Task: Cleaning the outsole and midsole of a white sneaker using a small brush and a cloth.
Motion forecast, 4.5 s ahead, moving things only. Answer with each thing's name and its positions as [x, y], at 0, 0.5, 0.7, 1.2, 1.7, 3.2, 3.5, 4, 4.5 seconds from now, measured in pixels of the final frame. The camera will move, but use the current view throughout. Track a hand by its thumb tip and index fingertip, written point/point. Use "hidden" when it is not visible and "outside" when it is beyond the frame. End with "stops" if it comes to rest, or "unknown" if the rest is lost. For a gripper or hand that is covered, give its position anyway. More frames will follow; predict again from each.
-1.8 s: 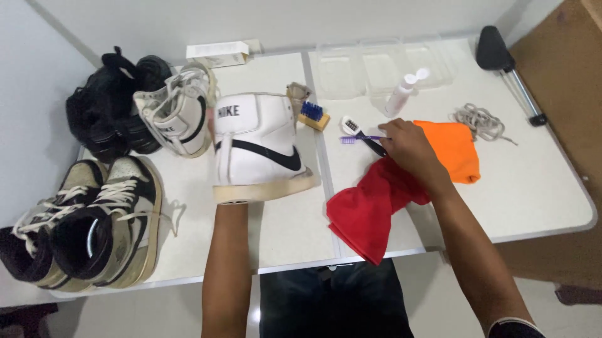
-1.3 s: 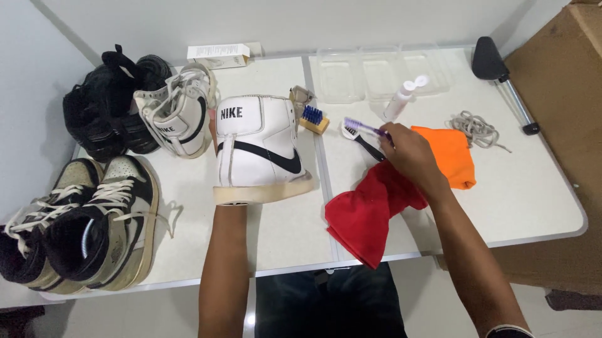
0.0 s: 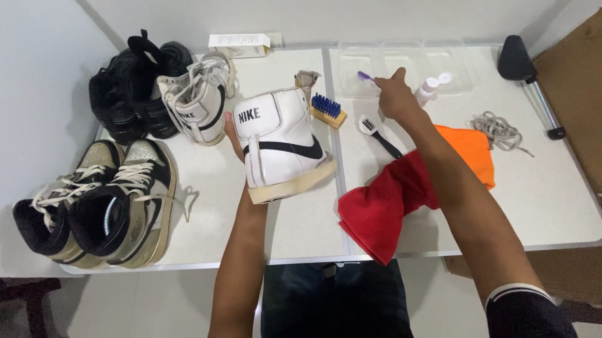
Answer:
white Nike high-top sneaker: [280, 146] [275, 126] [278, 129] [292, 140] [293, 146] [303, 175] stops
purple toothbrush: [374, 81] [373, 82] [372, 79] [375, 83] [378, 83] [364, 122] [344, 125] [342, 138] [351, 127]
left hand: [213, 121]/[238, 97] [227, 116]/[247, 94] [231, 109]/[250, 94] [263, 102]/[284, 98] [271, 110]/[289, 114] [297, 124]/[299, 124] [296, 126]/[298, 124] [296, 127]/[298, 124] [292, 129]/[294, 126]
right hand: [387, 97]/[378, 82] [385, 101]/[379, 85] [382, 90]/[388, 80] [383, 86]/[392, 86] [388, 104]/[383, 86] [375, 125]/[367, 118] [357, 134]/[344, 126] [355, 143]/[344, 137] [359, 134]/[361, 135]

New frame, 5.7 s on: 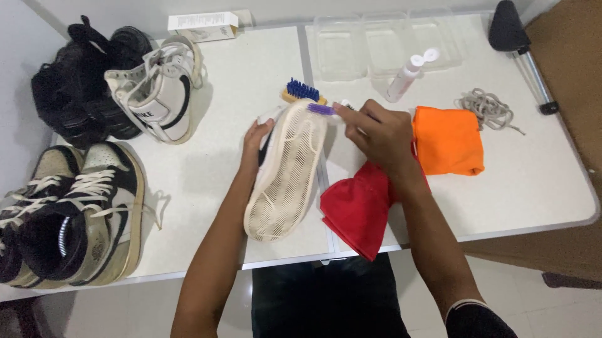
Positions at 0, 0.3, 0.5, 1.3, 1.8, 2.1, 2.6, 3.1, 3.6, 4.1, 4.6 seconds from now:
purple toothbrush: [335, 113] [330, 114] [328, 126] [330, 124] [319, 142] [321, 137] [319, 161] [337, 122] [325, 163] [335, 144] [325, 159]
left hand: [271, 119]/[268, 116] [274, 119]/[274, 116] [270, 123]/[270, 120] [275, 120]/[276, 118] [276, 122]/[277, 118] [279, 123]/[281, 119] [278, 120]/[281, 118] [277, 119]/[278, 118] [272, 119]/[269, 118] [276, 120]/[266, 121] [277, 114]/[268, 116]
right hand: [348, 116]/[337, 108] [343, 121]/[335, 116] [336, 133]/[342, 131] [340, 129]/[331, 121] [329, 154]/[329, 149] [332, 148]/[334, 146] [331, 169]/[322, 163] [348, 130]/[344, 125] [336, 174]/[326, 167] [344, 156]/[349, 157] [337, 170]/[328, 164]

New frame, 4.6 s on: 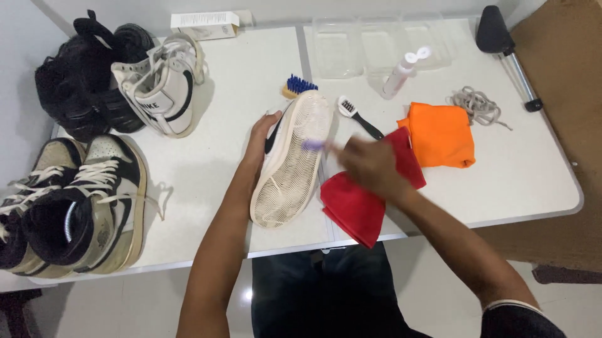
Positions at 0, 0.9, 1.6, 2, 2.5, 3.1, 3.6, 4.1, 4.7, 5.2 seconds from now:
purple toothbrush: [326, 147] [337, 116] [331, 149] [341, 168] [326, 144] [327, 148] [340, 169] [334, 154] [330, 153] [335, 162]
left hand: [277, 108]/[268, 112] [278, 113]/[280, 116] [284, 115]/[286, 117] [291, 113]/[292, 115] stops
right hand: [338, 158]/[329, 152] [349, 123]/[340, 117] [341, 162]/[332, 152] [350, 180]/[342, 173] [338, 158]/[329, 152] [335, 170]/[328, 147] [346, 191]/[342, 170] [342, 175]/[338, 153] [336, 174]/[333, 152] [338, 184]/[337, 163]

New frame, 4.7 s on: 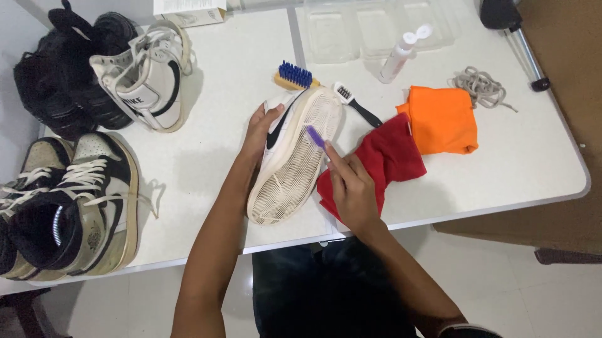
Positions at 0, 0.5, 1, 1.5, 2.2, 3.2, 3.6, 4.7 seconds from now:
purple toothbrush: [325, 146] [330, 155] [323, 139] [320, 151] [309, 160] [312, 154] [338, 119] [335, 137]
right hand: [331, 167]/[327, 144] [334, 178]/[332, 156] [332, 161]/[326, 138] [337, 164]/[322, 151] [339, 139]/[331, 132] [326, 164]/[314, 157] [344, 143]/[339, 133] [345, 152]/[338, 145]

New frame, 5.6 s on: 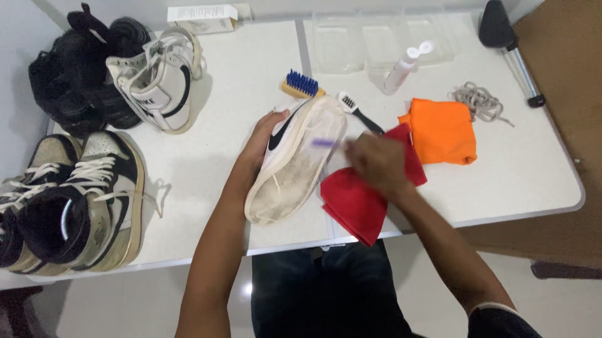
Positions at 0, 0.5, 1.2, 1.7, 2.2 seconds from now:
purple toothbrush: [338, 145] [323, 171] [341, 149] [321, 177] [334, 147]
right hand: [345, 149]/[355, 156] [328, 173]/[339, 181] [345, 150]/[352, 153] [326, 178]/[337, 188] [343, 150]/[353, 157]

